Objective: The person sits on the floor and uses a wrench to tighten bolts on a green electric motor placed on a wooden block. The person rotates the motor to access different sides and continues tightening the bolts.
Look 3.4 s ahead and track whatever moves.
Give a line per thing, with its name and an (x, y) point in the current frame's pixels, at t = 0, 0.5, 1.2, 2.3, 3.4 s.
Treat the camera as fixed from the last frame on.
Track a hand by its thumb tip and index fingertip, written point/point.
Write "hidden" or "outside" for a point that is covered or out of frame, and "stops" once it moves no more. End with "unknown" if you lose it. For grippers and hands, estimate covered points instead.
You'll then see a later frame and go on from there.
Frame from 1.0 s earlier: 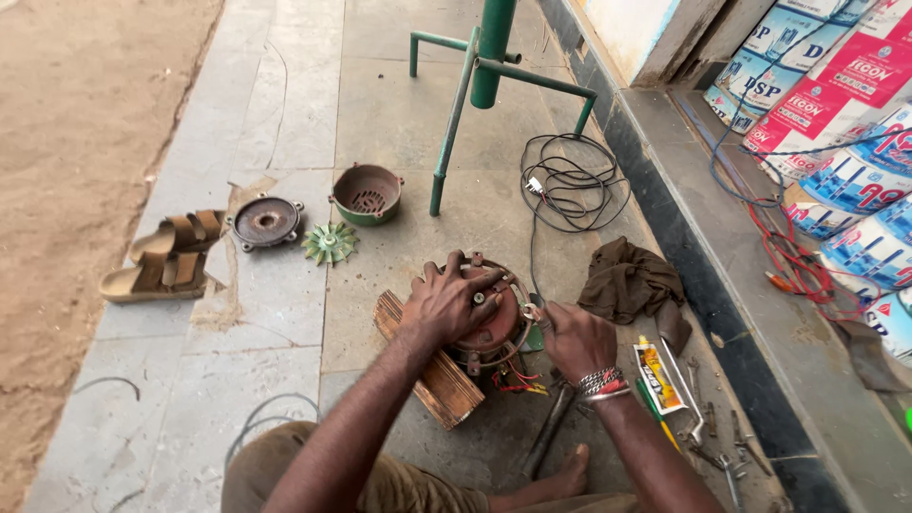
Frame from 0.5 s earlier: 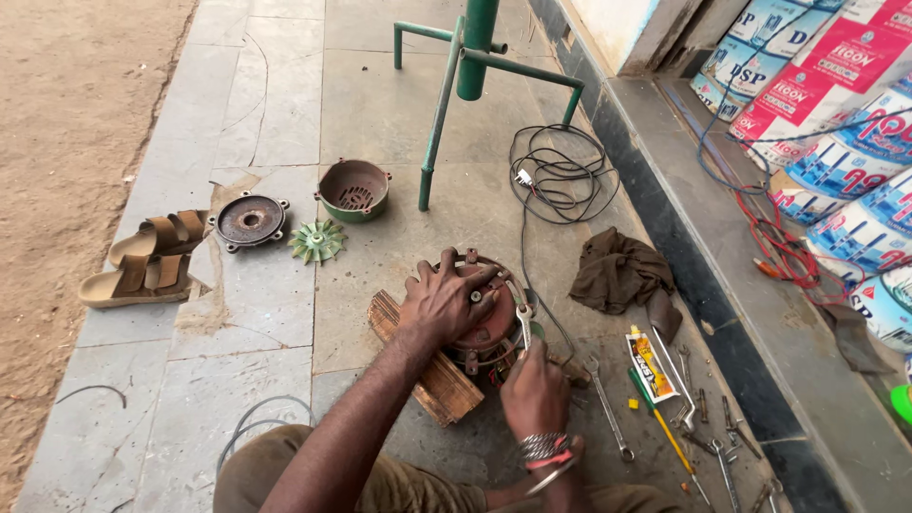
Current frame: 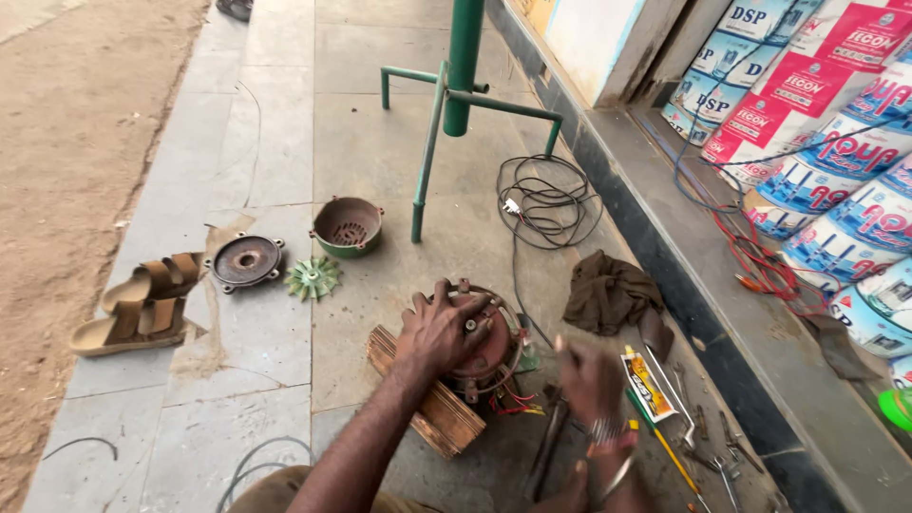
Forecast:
small steel wrench: (525, 341) (525, 320) (523, 329) (536, 350) hidden
left hand: (491, 325)/(491, 299) (492, 325)/(491, 299) (490, 328)/(491, 299) (489, 331)/(490, 303) (461, 400)/(449, 361)
right hand: (552, 337)/(560, 348) (527, 298)/(546, 304) (518, 304)/(542, 320) (539, 350)/(546, 343) (502, 324)/(509, 292)

